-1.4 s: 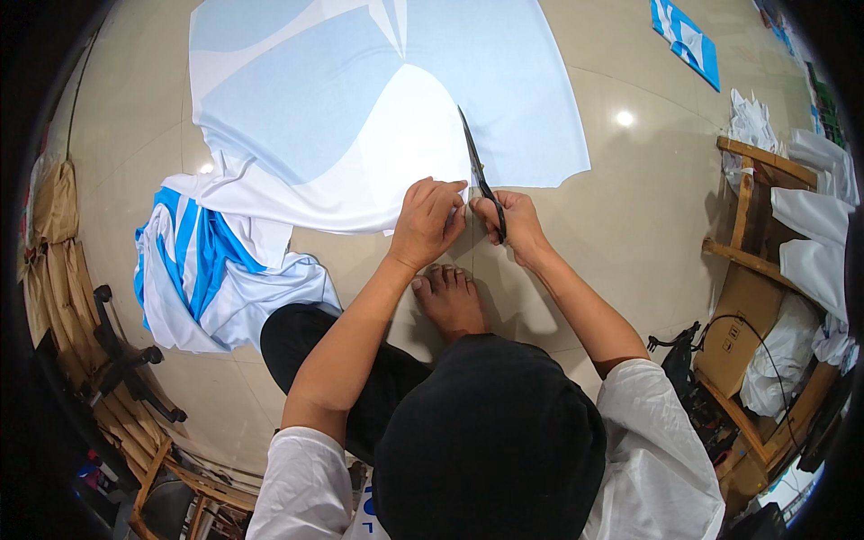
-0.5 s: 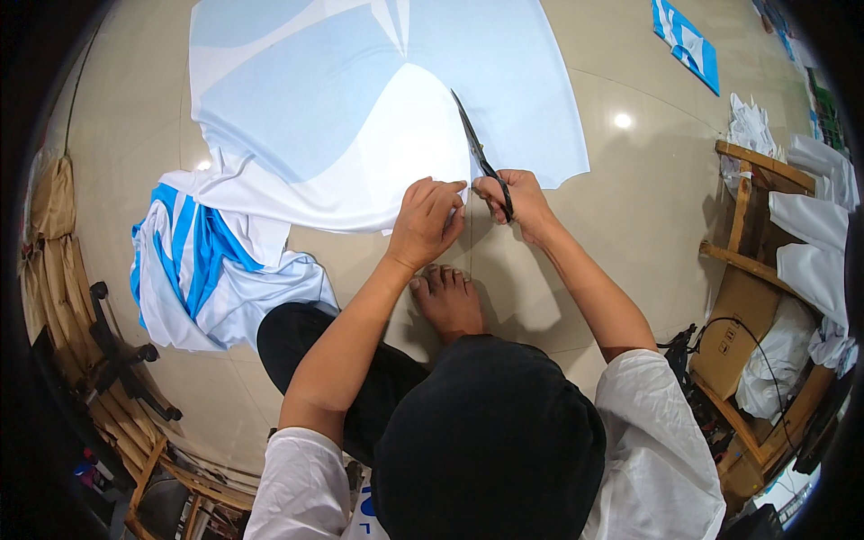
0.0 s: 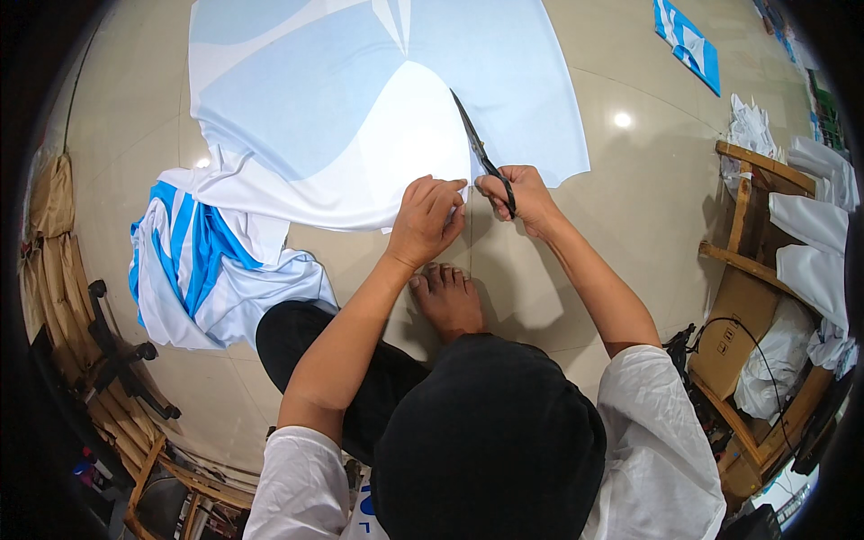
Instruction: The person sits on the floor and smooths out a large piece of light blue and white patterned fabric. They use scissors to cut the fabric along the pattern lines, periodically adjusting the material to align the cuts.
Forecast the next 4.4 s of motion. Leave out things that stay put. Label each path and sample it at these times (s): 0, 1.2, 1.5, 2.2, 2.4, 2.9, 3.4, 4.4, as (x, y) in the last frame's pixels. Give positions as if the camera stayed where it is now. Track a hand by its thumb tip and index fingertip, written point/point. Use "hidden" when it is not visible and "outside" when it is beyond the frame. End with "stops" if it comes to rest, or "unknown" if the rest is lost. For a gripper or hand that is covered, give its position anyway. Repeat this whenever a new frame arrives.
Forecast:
black scissors: (482, 153) (480, 125) (480, 121) (483, 111) (481, 105) (479, 99) (476, 91) (475, 80)
right hand: (478, 181)/(492, 193) (482, 151)/(500, 163) (483, 147)/(499, 157) (493, 138)/(512, 149) (491, 129)/(510, 140) (497, 125)/(514, 130) (491, 113)/(511, 119) (499, 102)/(516, 105)

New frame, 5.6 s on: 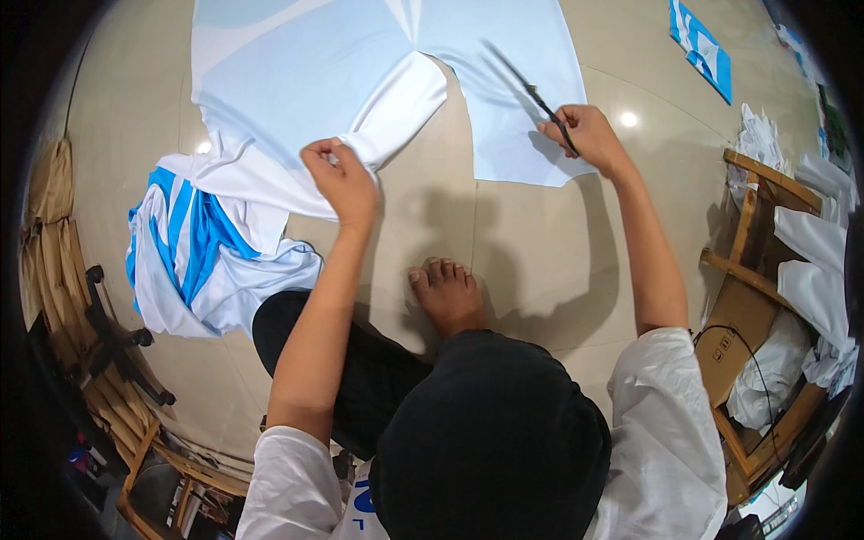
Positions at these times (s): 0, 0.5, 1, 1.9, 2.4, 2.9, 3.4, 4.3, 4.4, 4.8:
black scissors: (533, 94) (609, 151) (604, 171) (607, 201) stops
large light blue and white patterned fabric: (387, 59) (386, 52) (387, 50) (383, 36) (381, 52) (402, 110) (396, 104) (398, 110) stops
left hand: (339, 141)/(335, 141) (367, 132)/(338, 122) (348, 154)/(316, 139) (240, 151)/(222, 158) (237, 182)/(226, 183) (249, 221)/(232, 210) outside outside outside outside
right hand: (540, 129)/(567, 141) (596, 171)/(613, 185) (591, 203)/(617, 210) (582, 145)/(597, 145) (586, 175)/(595, 180) (584, 263)/(601, 249) outside outside outside outside

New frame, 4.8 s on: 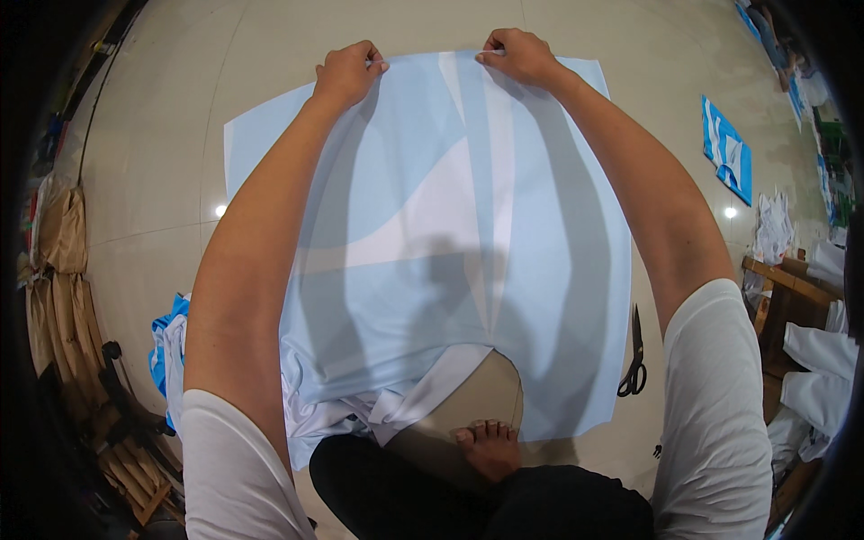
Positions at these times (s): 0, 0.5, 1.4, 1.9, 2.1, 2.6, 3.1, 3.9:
left hand: (382, 64)/(371, 64) (376, 65)/(366, 59) (435, 89)/(430, 56) (408, 60)/(389, 49) (408, 63)/(386, 58) (411, 54)/(401, 53) (442, 67)/(437, 44) (443, 68)/(443, 48)
right hand: (478, 57)/(489, 55) (479, 54)/(491, 52) (522, 85)/(555, 59) (549, 69)/(567, 46) (553, 69)/(576, 48) (561, 69)/(576, 47) (456, 98)/(459, 60) (550, 85)/(577, 57)

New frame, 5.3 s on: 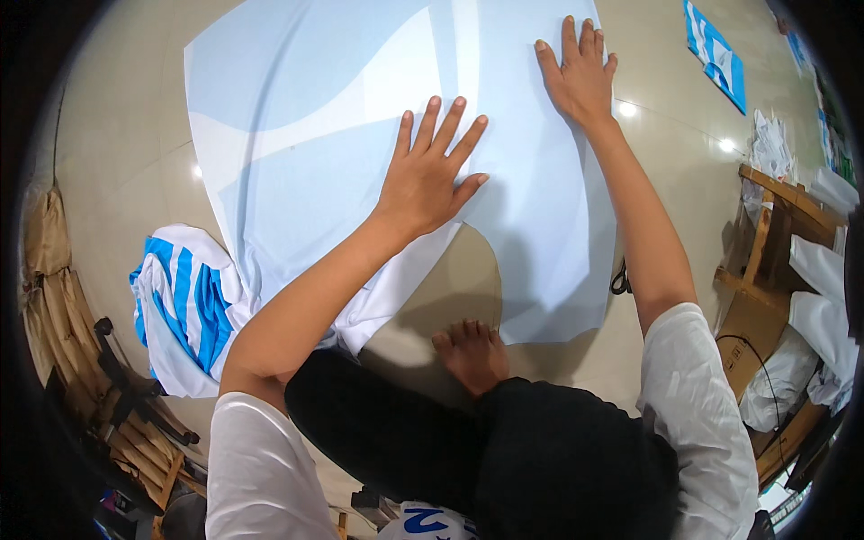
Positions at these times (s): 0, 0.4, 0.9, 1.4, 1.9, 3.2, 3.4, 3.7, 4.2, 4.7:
black scissors: (622, 270) (622, 270) (621, 229) (629, 231) (526, 282) (483, 251) (478, 251) (473, 253) (471, 252) (473, 238)
left hand: (484, 176)/(485, 121) (473, 201)/(465, 146) (447, 229)/(443, 215) (451, 222)/(450, 214) stops
right hand: (537, 47)/(572, 19) (538, 97)/(569, 64) (627, 259)/(635, 249) (626, 276)/(630, 264) (524, 312)/(520, 327) (465, 284)/(475, 299) (462, 285)/(473, 301) (458, 287)/(469, 305) (458, 289)/(465, 307) (461, 279)/(469, 294)

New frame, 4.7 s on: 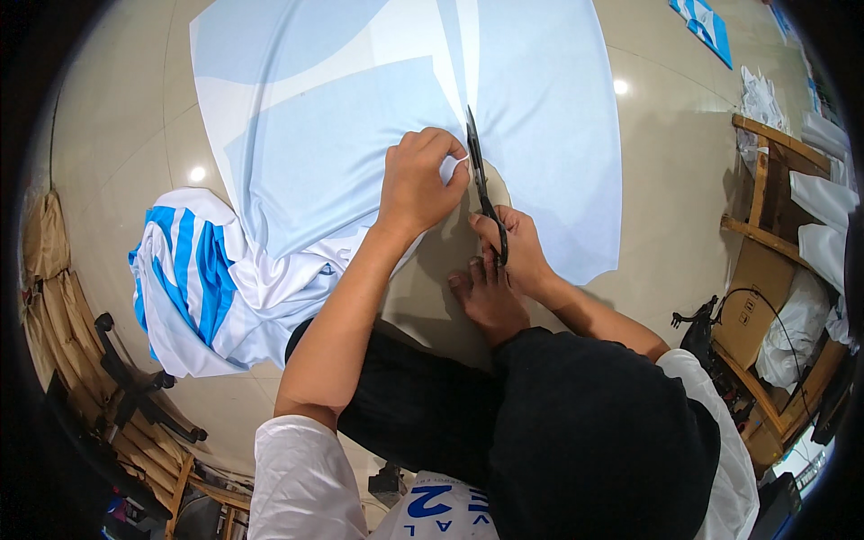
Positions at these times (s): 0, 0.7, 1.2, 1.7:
black scissors: (481, 185) (477, 177) (478, 161) (476, 160)
right hand: (473, 218)/(482, 235) (470, 208)/(475, 223) (471, 191)/(480, 207) (470, 189)/(482, 205)

